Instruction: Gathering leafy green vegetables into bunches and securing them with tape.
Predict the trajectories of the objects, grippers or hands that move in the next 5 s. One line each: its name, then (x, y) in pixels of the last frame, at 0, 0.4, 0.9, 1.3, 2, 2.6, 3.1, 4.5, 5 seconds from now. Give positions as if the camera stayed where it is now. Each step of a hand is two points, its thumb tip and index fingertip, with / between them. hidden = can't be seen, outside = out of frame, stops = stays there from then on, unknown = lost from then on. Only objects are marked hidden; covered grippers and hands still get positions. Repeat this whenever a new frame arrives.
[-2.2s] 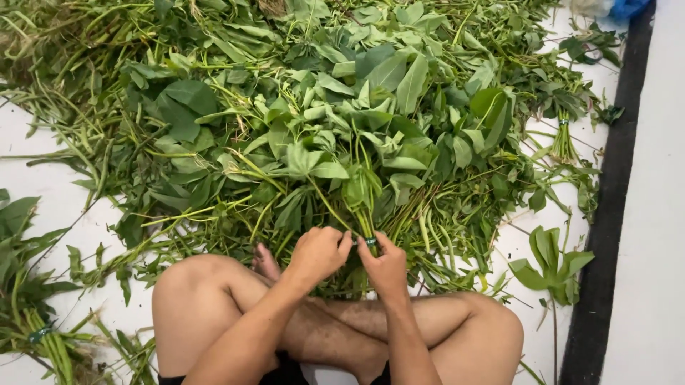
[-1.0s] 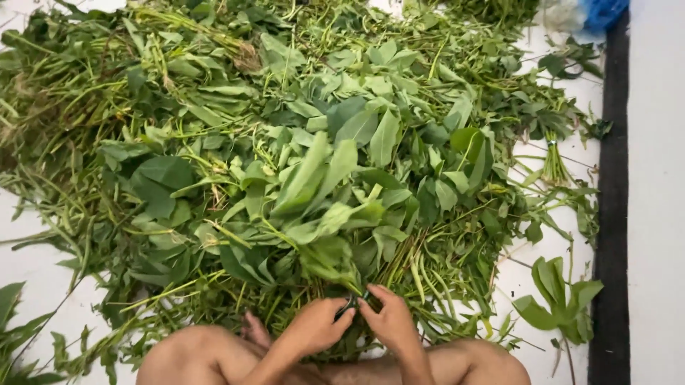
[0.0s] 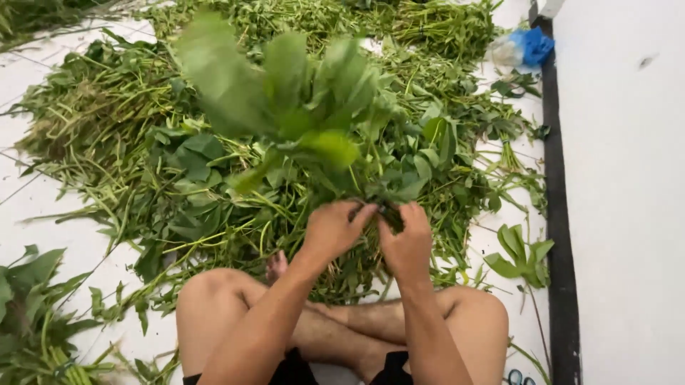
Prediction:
taped bunch of leafy greens: (316, 134) (326, 221) (334, 216) (335, 215) (330, 220) (345, 212) (320, 220) (328, 227) (325, 233)
roll of green tape: (355, 212) (334, 261) (343, 258) (338, 264) (342, 266) (346, 267) (344, 267) (360, 287) (356, 287)
blue-handled scissors: (520, 379) (520, 379) (520, 379) (520, 379) (520, 379) (520, 379) (520, 379) outside (514, 308)
left hand: (372, 207)/(361, 220) (345, 260)/(335, 274) (349, 254)/(350, 259) (340, 269)/(339, 270) (342, 243)/(340, 274) (360, 279)/(350, 268) (352, 264)/(346, 273) (361, 292)/(356, 273) (364, 288)/(355, 269)
right hand: (375, 218)/(384, 214) (348, 264)/(356, 266) (359, 257)/(363, 275) (365, 288)/(371, 266) (348, 268)/(348, 267) (366, 266)/(367, 258) (355, 258)/(352, 248) outside (499, 316)/(514, 298)

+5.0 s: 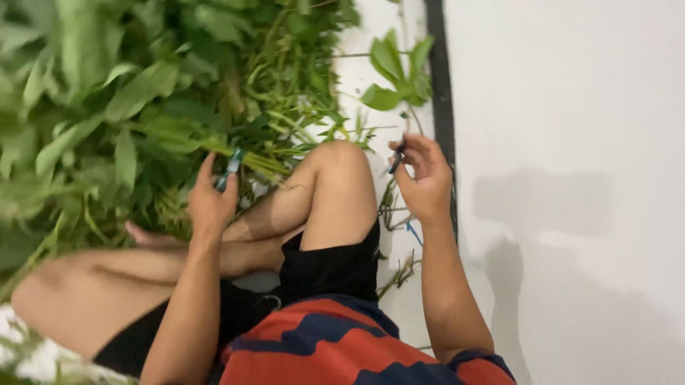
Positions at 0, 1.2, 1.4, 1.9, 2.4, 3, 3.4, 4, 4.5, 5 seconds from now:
taped bunch of leafy greens: (144, 123) (175, 104) (175, 104) (175, 104) (175, 104) (175, 104) (175, 104) (199, 107) (212, 112) (144, 146)
roll of green tape: (224, 181) (237, 192) (228, 191) (319, 154) (406, 162) (428, 132) (424, 139) (424, 159) stops
blue-handled scissors: (398, 158) (262, 162) (303, 144) (438, 175) (425, 222) stops
left hand: (233, 178)/(212, 158) (225, 199)/(218, 164) (218, 199)/(212, 158) (323, 153)/(322, 124) (410, 137)/(406, 134) (370, 126)/(360, 115) (272, 157)/(269, 158) (277, 153)/(271, 153) (292, 144)/(292, 151) (219, 198)/(229, 196)
right hand: (389, 163)/(403, 136) (247, 171)/(244, 136) (296, 146)/(306, 106) (436, 170)/(428, 160) (427, 175)/(426, 157) (442, 146)/(449, 136) (430, 152)/(437, 145) (424, 159)/(454, 145) (448, 149)/(483, 136) (280, 182)/(290, 162)

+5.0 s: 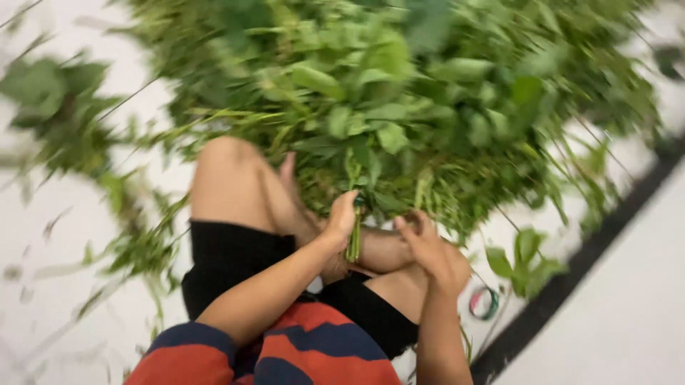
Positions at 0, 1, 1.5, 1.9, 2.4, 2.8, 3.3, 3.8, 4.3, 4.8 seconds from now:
taped bunch of leafy greens: (364, 128) outside (34, 139) stops
loose bunch of leafy stems: hidden hidden hidden hidden hidden (315, 115) (313, 106) (283, 58) (314, 105) (301, 93)
left hand: (362, 190)/(354, 195) (74, 171)/(47, 153) (121, 171)/(116, 164) (154, 155)/(170, 137) (293, 159)/(281, 139) (316, 164)/(295, 133) (310, 145)/(294, 123) (298, 125)/(276, 123) (313, 155)/(309, 151) (290, 146)/(294, 139)
right hand: (399, 216)/(408, 210) (221, 150)/(226, 139) (311, 194)/(305, 185) (356, 226)/(355, 217) (357, 215)/(364, 207) (329, 170)/(377, 175) (339, 171)/(382, 175) (344, 162)/(354, 164) (318, 172)/(350, 153) (342, 165)/(388, 168)

